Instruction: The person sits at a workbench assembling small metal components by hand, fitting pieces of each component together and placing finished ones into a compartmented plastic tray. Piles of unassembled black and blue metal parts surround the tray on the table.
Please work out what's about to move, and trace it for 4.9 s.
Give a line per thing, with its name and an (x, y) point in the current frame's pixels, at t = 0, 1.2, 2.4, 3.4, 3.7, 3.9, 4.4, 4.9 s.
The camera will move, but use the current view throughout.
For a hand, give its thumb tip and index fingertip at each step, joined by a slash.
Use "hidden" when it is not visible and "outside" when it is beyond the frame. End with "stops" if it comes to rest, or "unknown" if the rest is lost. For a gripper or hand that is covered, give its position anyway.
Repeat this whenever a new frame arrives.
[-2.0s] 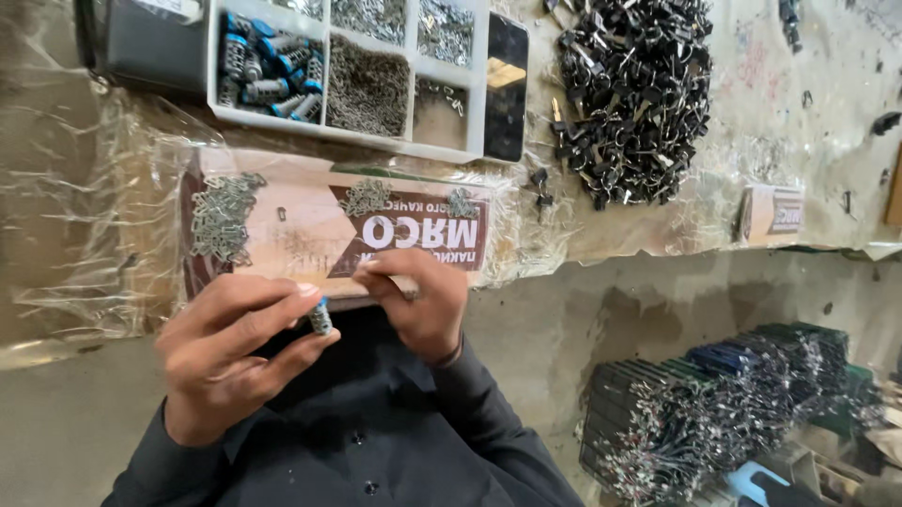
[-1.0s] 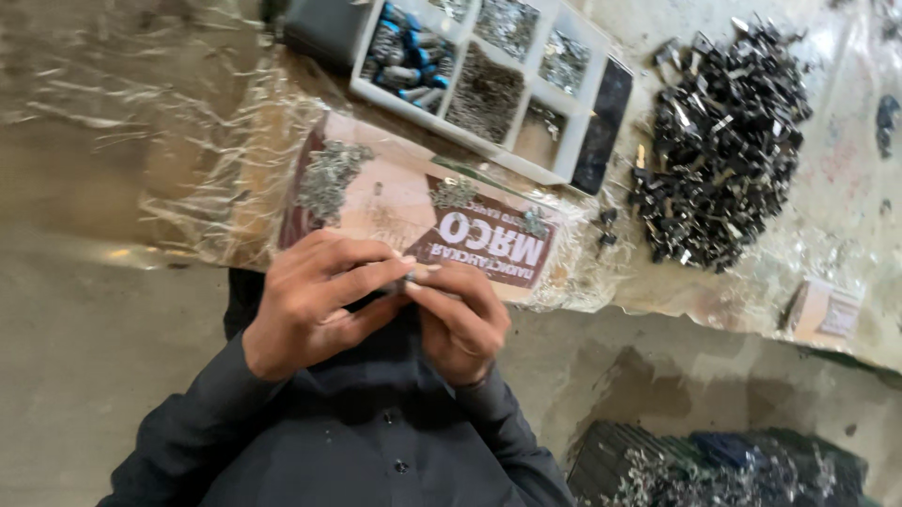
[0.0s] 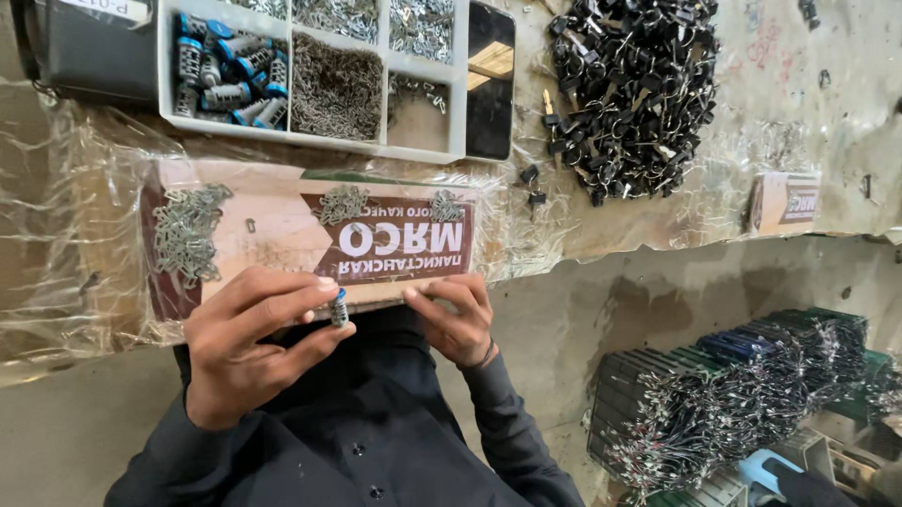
silver lock cylinder with blue cap: (338, 307) (384, 322) (377, 282) (337, 282) (358, 310) hidden hidden hidden
pair of black-headed keys: (533, 186) (533, 186) (493, 247) (387, 276) (403, 289) hidden hidden hidden
left hand: (345, 322)/(330, 285) (381, 343)/(373, 303) (370, 296)/(371, 270) (338, 299)/(323, 273) (309, 301)/(274, 286) (288, 300)/(246, 272) (276, 281)/(253, 262) (245, 288)/(215, 276)
right hand: (412, 295)/(409, 282) (393, 329)/(403, 320) (494, 248)/(495, 231) (375, 282)/(374, 256) (394, 293)/(384, 274) (460, 89)/(453, 47) (414, 301)/(427, 288) (397, 310)/(414, 283)

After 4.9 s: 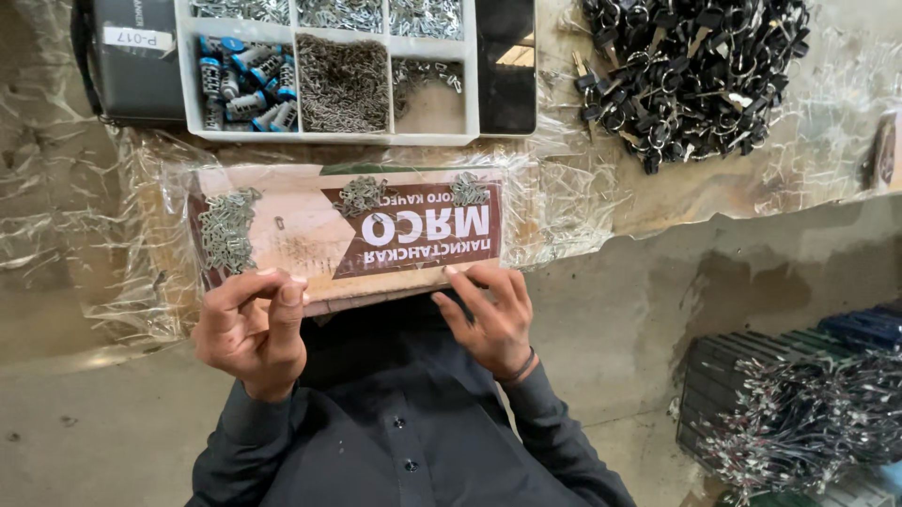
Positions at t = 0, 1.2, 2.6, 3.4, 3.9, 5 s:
silver lock cylinder with blue cap: hidden hidden hidden (396, 142) (373, 107) (339, 82)
left hand: (290, 279)/(264, 269) (388, 285)/(382, 239) (255, 99)/(231, 76) (395, 188)/(378, 111) (379, 132)/(373, 74) (350, 107)/(330, 54)
right hand: (437, 295)/(450, 267) (423, 266)/(429, 228) (405, 199)/(403, 191) (413, 151)/(417, 136) (389, 96)/(384, 67) (372, 83)/(368, 84)

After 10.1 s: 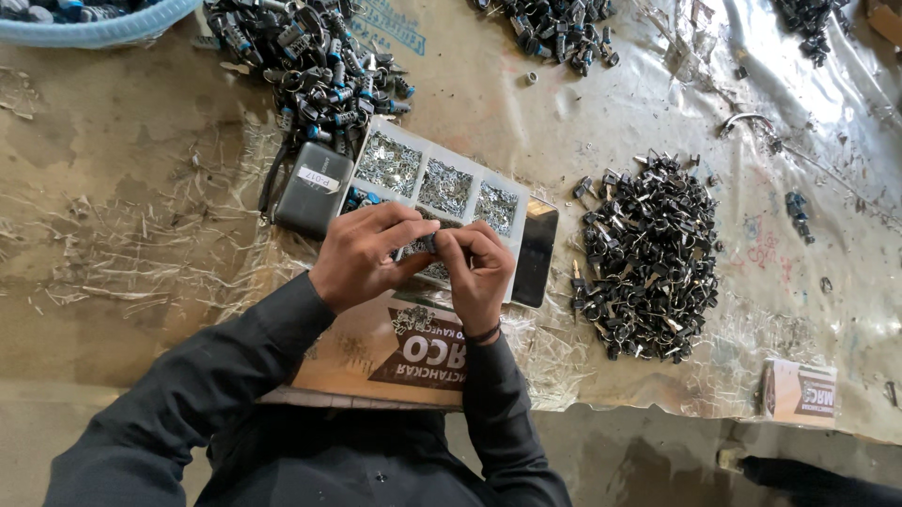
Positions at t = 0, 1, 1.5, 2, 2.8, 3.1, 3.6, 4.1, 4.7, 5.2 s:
silver lock cylinder with blue cap: (427, 242) (428, 235) (423, 236) (423, 234) (429, 235) (427, 237) (424, 240) (409, 240) (390, 228) (394, 385)
pair of black-headed keys: (584, 189) (584, 189) (584, 189) (584, 189) (584, 189) (584, 189) (584, 189) (591, 194) (536, 352) (537, 333)
left hand: (430, 255)/(433, 226) (429, 252)/(430, 216) (424, 252)/(424, 217) (425, 250)/(428, 217) (428, 250)/(430, 218) (430, 251)/(430, 219) (423, 254)/(426, 223) (412, 259)/(412, 222) (394, 249)/(390, 210) (390, 390)/(392, 363)
right hand: (441, 238)/(440, 240) (442, 235)/(449, 223) (438, 231)/(446, 221) (436, 248)/(438, 235) (447, 248)/(451, 235) (452, 242)/(456, 236) (436, 248)/(447, 232) (571, 181)/(595, 169) (551, 333)/(553, 326) (539, 325)/(551, 317)

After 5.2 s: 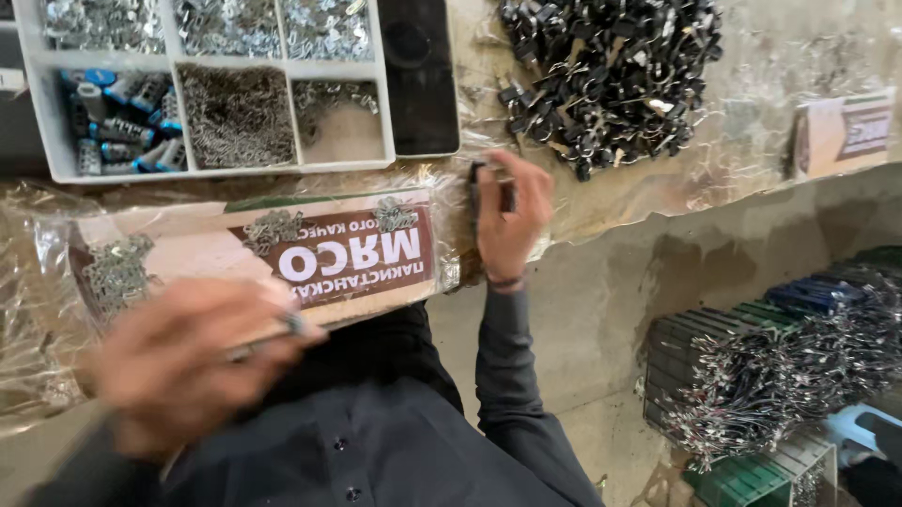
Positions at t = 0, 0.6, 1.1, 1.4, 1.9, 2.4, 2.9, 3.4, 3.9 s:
silver lock cylinder with blue cap: (293, 321) (190, 344) (300, 350) (336, 355) (332, 350) (330, 345) (323, 335) (322, 337) (338, 338)
left hand: (297, 325)/(272, 301) (230, 343)/(161, 333) (315, 359)/(278, 330) (337, 368)/(318, 328) (343, 361)/(314, 329) (335, 355)/(317, 330) (333, 352)/(308, 315) (331, 352)/(307, 315) (346, 353)/(327, 318)
right hand: (488, 170)/(499, 153) (306, 332)/(326, 254) (351, 351)/(348, 343) (369, 371)/(366, 357) (358, 336)/(355, 332) (345, 344)/(346, 326) (361, 304)/(395, 244) (362, 318)/(383, 251) (371, 313)/(372, 277)

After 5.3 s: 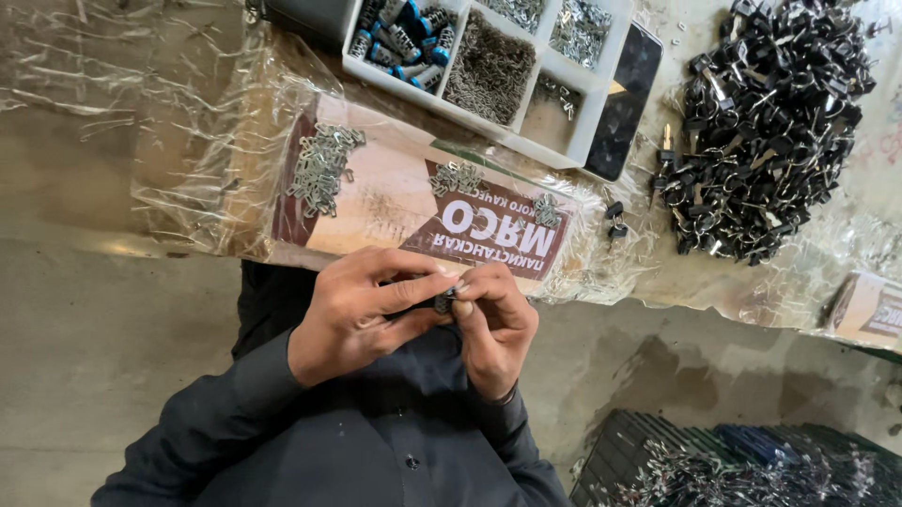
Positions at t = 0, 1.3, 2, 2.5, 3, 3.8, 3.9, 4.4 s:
silver lock cylinder with blue cap: (444, 300) (402, 281) (430, 282) (294, 242) (391, 273) (400, 281) (397, 288) (302, 251)
left hand: (435, 317)/(447, 279) (396, 300)/(392, 259) (425, 301)/(432, 263) (318, 262)/(283, 217) (391, 291)/(383, 245) (393, 293)/(393, 265) (394, 301)/(389, 266) (321, 271)/(283, 228)
right hand: (459, 299)/(462, 293) (430, 282)/(435, 269) (440, 288)/(447, 277) (350, 256)/(367, 193) (437, 294)/(445, 290) (406, 298)/(415, 276) (408, 302)/(415, 279) (343, 261)/(367, 194)

